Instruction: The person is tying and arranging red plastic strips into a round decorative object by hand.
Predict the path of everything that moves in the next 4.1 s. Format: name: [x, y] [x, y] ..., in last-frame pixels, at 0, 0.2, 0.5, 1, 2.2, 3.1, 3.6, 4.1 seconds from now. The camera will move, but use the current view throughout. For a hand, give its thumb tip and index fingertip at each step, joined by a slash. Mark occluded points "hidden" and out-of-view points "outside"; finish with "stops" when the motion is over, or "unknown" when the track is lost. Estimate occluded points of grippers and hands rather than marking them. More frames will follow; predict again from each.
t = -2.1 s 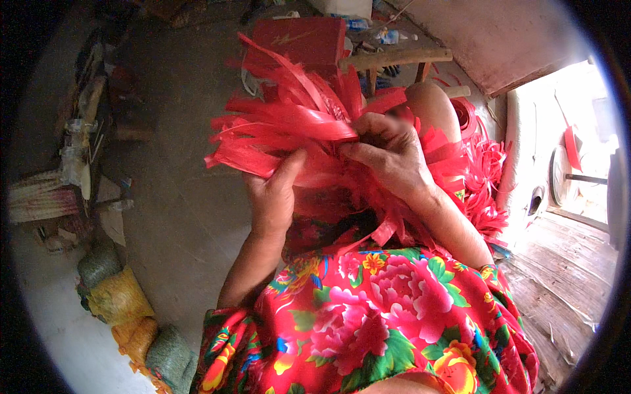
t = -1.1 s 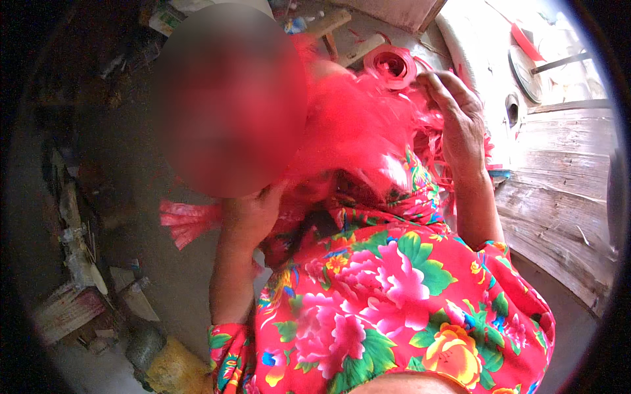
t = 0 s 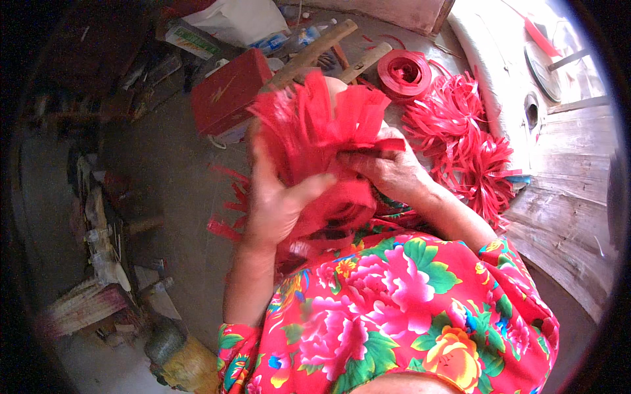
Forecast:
bundle of red plastic strips: [315, 172] [318, 178] [315, 183] [313, 182] [318, 192] [323, 205] [321, 203] [317, 202]
left hand: [319, 164]/[288, 119] [302, 152]/[300, 134] [296, 151]/[294, 135] [285, 157]/[286, 141] [285, 156]/[281, 142] [339, 154]/[338, 158] [334, 158]/[323, 132] [327, 172]/[325, 161]
right hand: [344, 157]/[339, 130] [354, 153]/[351, 127] [408, 109]/[414, 82] [345, 144]/[346, 136] [353, 213]/[355, 202] [352, 218]/[348, 202] [363, 195]/[352, 191] [345, 171]/[345, 149]

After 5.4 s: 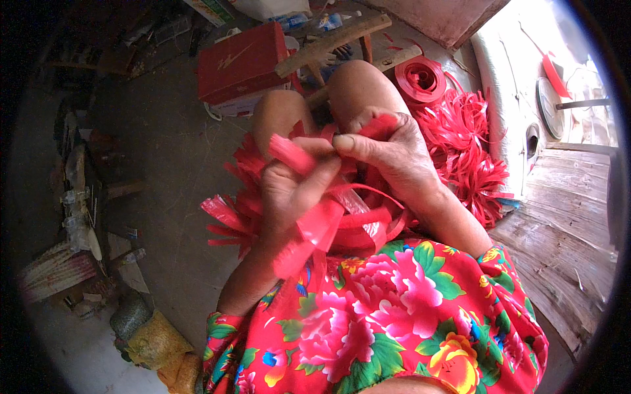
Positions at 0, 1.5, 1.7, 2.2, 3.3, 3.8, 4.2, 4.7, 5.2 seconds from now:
bundle of red plastic strips: [330, 202] [322, 205] [319, 201] [322, 202] [320, 195] [320, 192] stops
left hand: [333, 158]/[332, 145] [336, 158]/[335, 150] [337, 163]/[339, 152] [335, 163]/[345, 154] [314, 155]/[307, 142] [315, 154]/[301, 142] [313, 153]/[302, 143] [309, 149]/[296, 144] [309, 149]/[294, 145]
right hand: [338, 145]/[336, 139] [337, 143]/[334, 131] [342, 139]/[347, 131] [332, 151]/[337, 148] [342, 138]/[337, 129] [337, 141]/[333, 134] [333, 133]/[340, 129] [349, 119]/[346, 123] [345, 129]/[342, 132]

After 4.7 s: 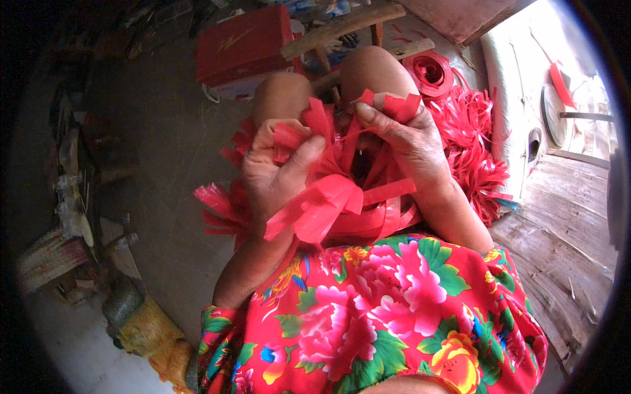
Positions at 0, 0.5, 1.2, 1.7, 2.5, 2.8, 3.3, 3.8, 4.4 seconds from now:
bundle of red plastic strips: [330, 182] [329, 185] [332, 185] [331, 186] [316, 188] [323, 200] [316, 190] [321, 178] [348, 183]
left hand: [319, 139]/[305, 133] [319, 140]/[304, 134] [327, 142]/[312, 135] [326, 143]/[327, 135] [278, 134]/[270, 124] [308, 150]/[297, 123] [296, 148]/[292, 133] [298, 136]/[294, 122] [344, 147]/[340, 141]
right hand: [365, 109]/[361, 114] [361, 121]/[357, 123] [344, 122]/[351, 126] [355, 116]/[360, 111] [348, 154]/[358, 149] [331, 163]/[328, 146] [325, 157]/[323, 146] [327, 149]/[327, 144] [351, 137]/[347, 130]

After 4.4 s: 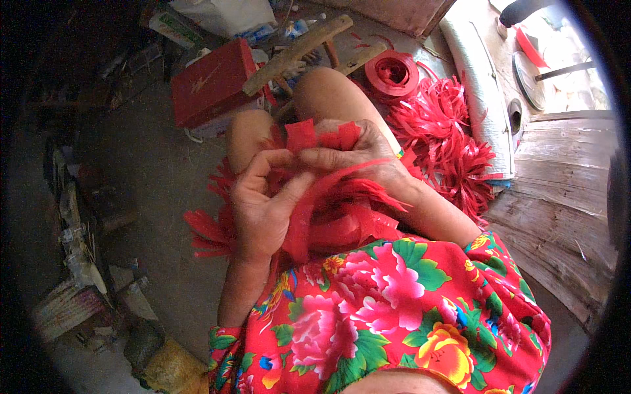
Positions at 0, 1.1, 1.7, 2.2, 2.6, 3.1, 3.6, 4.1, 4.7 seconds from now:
bundle of red plastic strips: [311, 202] [311, 198] [319, 201] [315, 198] [308, 196] [325, 169] [348, 159] [377, 110] [330, 137]
left hand: [302, 170]/[299, 165] [292, 158]/[289, 155] [316, 162]/[315, 156] [302, 162]/[301, 159] [255, 163]/[256, 161] [267, 197]/[236, 148] [296, 185]/[306, 157] [236, 130]/[230, 113] [299, 110]/[285, 91]
right hand: [305, 160]/[302, 154] [318, 139]/[321, 139] [315, 150]/[325, 146] [313, 146]/[318, 147] [342, 120]/[339, 120] [405, 101]/[399, 87] [354, 192]/[344, 139] [415, 144]/[414, 118] [381, 216]/[366, 165]

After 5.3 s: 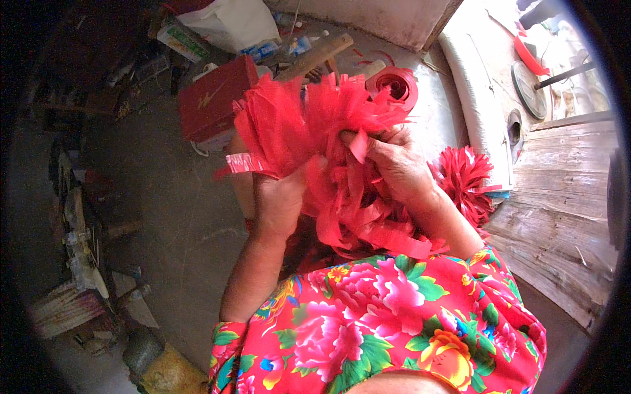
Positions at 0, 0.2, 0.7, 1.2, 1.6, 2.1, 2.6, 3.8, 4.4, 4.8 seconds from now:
bundle of red plastic strips: [330, 158] [330, 159] [328, 162] [332, 162] [329, 163] [321, 162] [327, 165] [326, 173] [323, 179] [320, 184]
left hand: [316, 162]/[295, 135] [317, 161]/[299, 133] [291, 157]/[291, 139] [328, 166]/[317, 137] [312, 160]/[305, 139] [315, 159]/[292, 132] [314, 158]/[291, 128] [246, 157]/[208, 135] [255, 165]/[214, 139] [298, 148]/[281, 154]
right hand: [350, 137]/[343, 135] [348, 132]/[340, 126] [355, 136]/[356, 123] [351, 134]/[347, 119] [364, 130]/[362, 116] [369, 141]/[370, 105] [330, 129]/[334, 136] [340, 133]/[335, 132] [328, 147]/[323, 140] [325, 152]/[322, 144]

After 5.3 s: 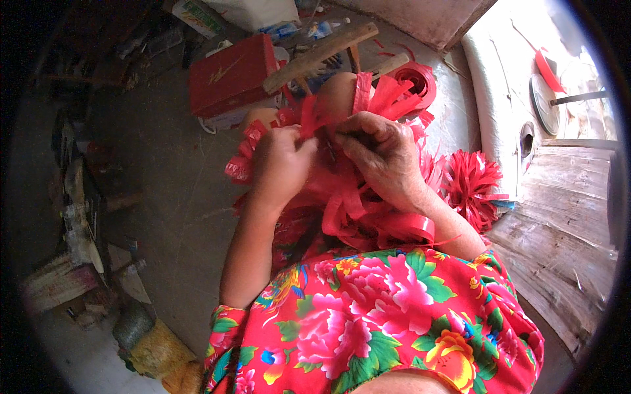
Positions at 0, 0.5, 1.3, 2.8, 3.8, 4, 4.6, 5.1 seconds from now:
left hand: [316, 139]/[306, 144] [334, 144]/[348, 141] [323, 138]/[331, 123] [316, 136]/[319, 120] [335, 151]/[332, 137] [319, 143]/[315, 131] [312, 139]/[305, 121] [306, 130]/[298, 107]
right hand: [345, 140]/[344, 134] [338, 133]/[336, 125] [344, 123]/[342, 127] [337, 119]/[347, 127] [334, 121]/[340, 123] [343, 120]/[340, 122] [347, 117]/[342, 93] [346, 117]/[338, 90]

